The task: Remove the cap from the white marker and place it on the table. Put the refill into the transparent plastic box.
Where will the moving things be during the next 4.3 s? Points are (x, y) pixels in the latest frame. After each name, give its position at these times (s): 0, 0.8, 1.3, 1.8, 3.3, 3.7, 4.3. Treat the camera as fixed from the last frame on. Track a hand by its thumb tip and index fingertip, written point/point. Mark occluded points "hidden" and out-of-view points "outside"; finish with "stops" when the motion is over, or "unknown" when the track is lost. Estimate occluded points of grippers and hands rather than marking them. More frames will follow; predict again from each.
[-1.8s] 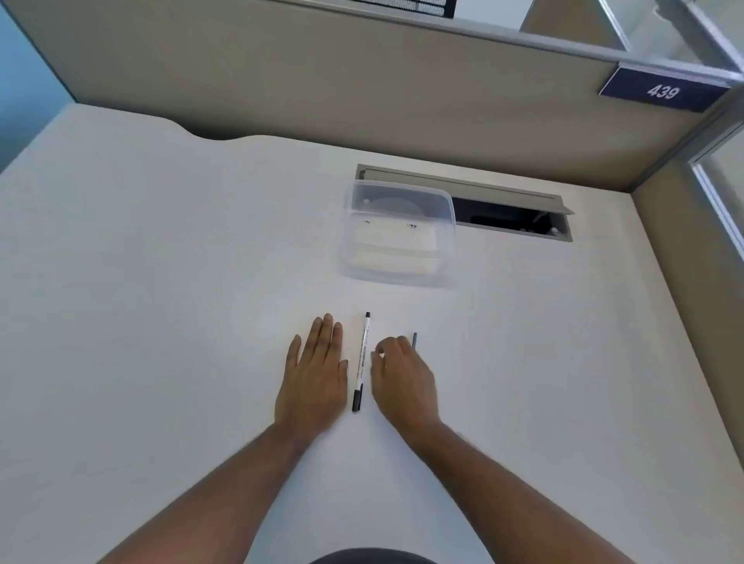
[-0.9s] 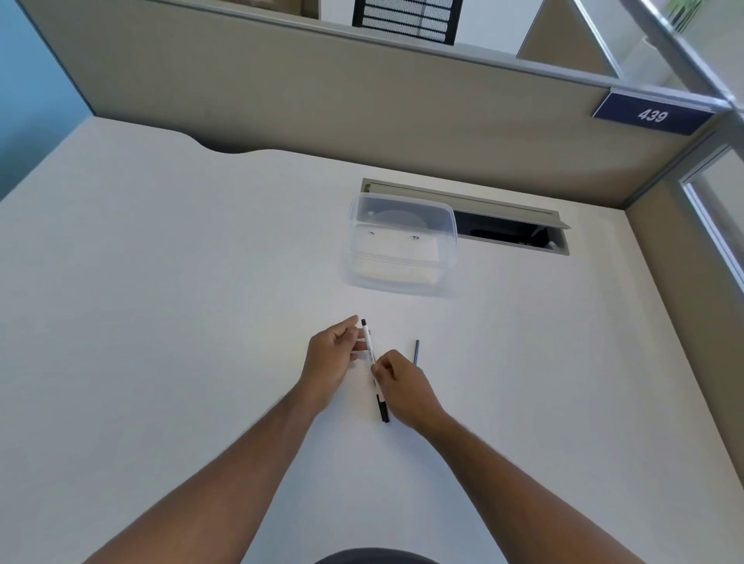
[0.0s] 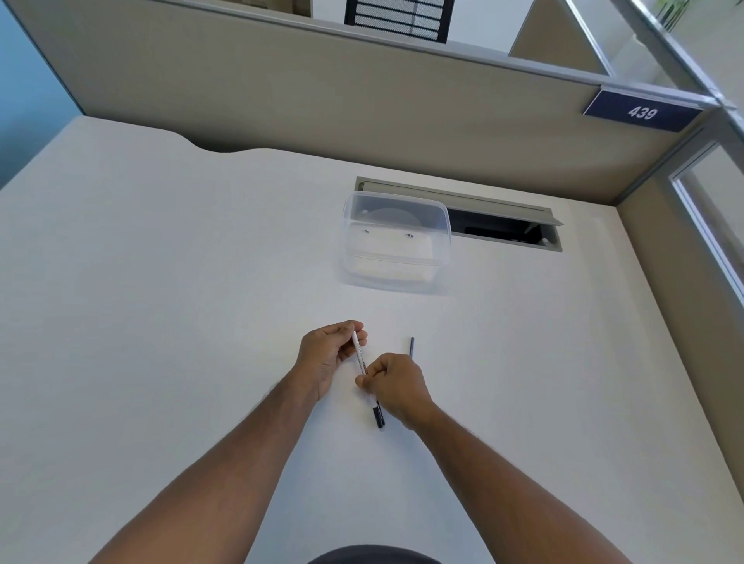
white marker with black cap: (367, 378) (363, 378) (367, 379) (365, 381) (386, 372) (394, 346) (399, 326)
left hand: (351, 330)/(362, 330) (349, 327)/(361, 329) (349, 327)/(361, 331) (349, 328)/(361, 332) (346, 331)/(351, 341) (330, 335)/(337, 327) (321, 355)/(331, 330)
right hand: (361, 379)/(368, 384) (352, 377)/(365, 385) (354, 372)/(366, 373) (357, 369)/(364, 377) (392, 358)/(373, 360) (396, 349)/(386, 342) (399, 330)/(390, 324)

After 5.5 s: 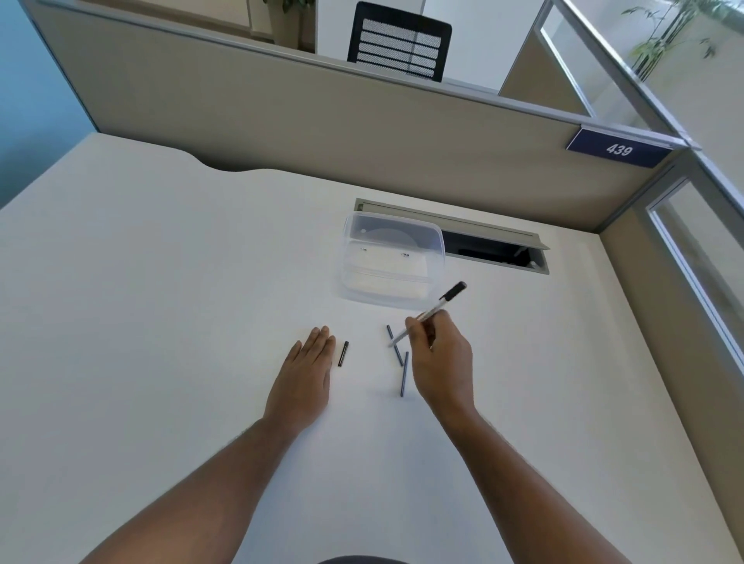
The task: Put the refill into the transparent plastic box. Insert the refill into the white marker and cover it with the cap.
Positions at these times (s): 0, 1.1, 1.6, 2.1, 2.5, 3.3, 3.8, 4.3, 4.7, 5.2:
white marker with black cap: (427, 315) (365, 370) (366, 372) (366, 372) (366, 372) (366, 372) (366, 372) (368, 381) (359, 374) (374, 360)
thin dark refill: (394, 345) (394, 345) (391, 337) (389, 297) (397, 254) (382, 289) stops
left hand: (320, 365)/(328, 345) (319, 366)/(327, 343) (321, 364)/(329, 342) (320, 363)/(328, 341) (320, 364)/(329, 341) (320, 365)/(328, 342) (321, 367)/(327, 345) (322, 362)/(329, 341) (318, 354)/(324, 329) (368, 358)/(372, 347)
right hand: (415, 319)/(419, 338) (363, 362)/(374, 375) (402, 343)/(402, 345) (401, 305)/(398, 301) (420, 261)/(402, 254) (409, 264)/(397, 260) (386, 368)/(363, 367) (392, 387)/(376, 389) (364, 374)/(362, 373) (381, 353)/(379, 353)

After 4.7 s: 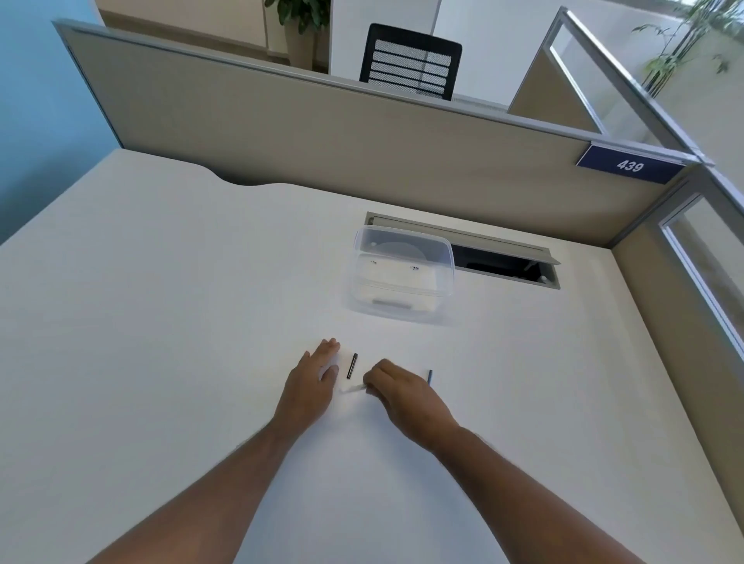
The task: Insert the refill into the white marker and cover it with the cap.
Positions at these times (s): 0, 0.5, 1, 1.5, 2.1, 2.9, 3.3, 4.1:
white marker with black cap: (367, 386) (383, 372) (373, 400) (373, 402) (373, 402) (372, 407) (372, 406) (358, 393)
thin dark blue refill: (430, 379) (430, 385) (429, 389) (429, 393) (412, 342) (401, 329) (395, 338) hidden
left hand: (327, 366)/(334, 341) (377, 371)/(381, 359) (381, 405)/(384, 394) (381, 410)/(383, 398) (382, 410)/(383, 398) (383, 411)/(383, 399) (382, 409)/(382, 399) (364, 400)/(366, 391)
right hand: (373, 387)/(371, 386) (390, 366)/(388, 365) (401, 378)/(395, 377) (428, 382)/(436, 392) (413, 341)/(408, 340) (395, 334)/(390, 323) (387, 344)/(395, 311) (371, 359)/(360, 352)

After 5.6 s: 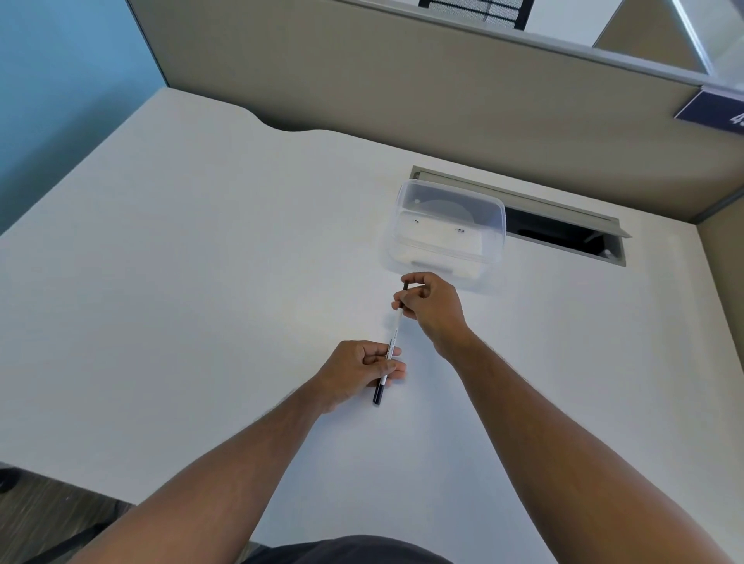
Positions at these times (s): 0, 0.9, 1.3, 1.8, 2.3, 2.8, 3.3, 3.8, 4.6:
white marker with black cap: (388, 357) (390, 356) (390, 357) (391, 358) (389, 359) (390, 359) (391, 360) (391, 363) (417, 360)
small black end cap: (403, 294) (405, 291) hidden hidden hidden hidden hidden hidden (427, 315)
right hand: (404, 298)/(403, 285) (407, 303)/(402, 283) (406, 307)/(402, 300) (404, 305)/(404, 310) (403, 306)/(401, 311) (405, 304)/(403, 313) (404, 307)/(403, 315) (405, 310)/(407, 321) (426, 337)/(429, 344)

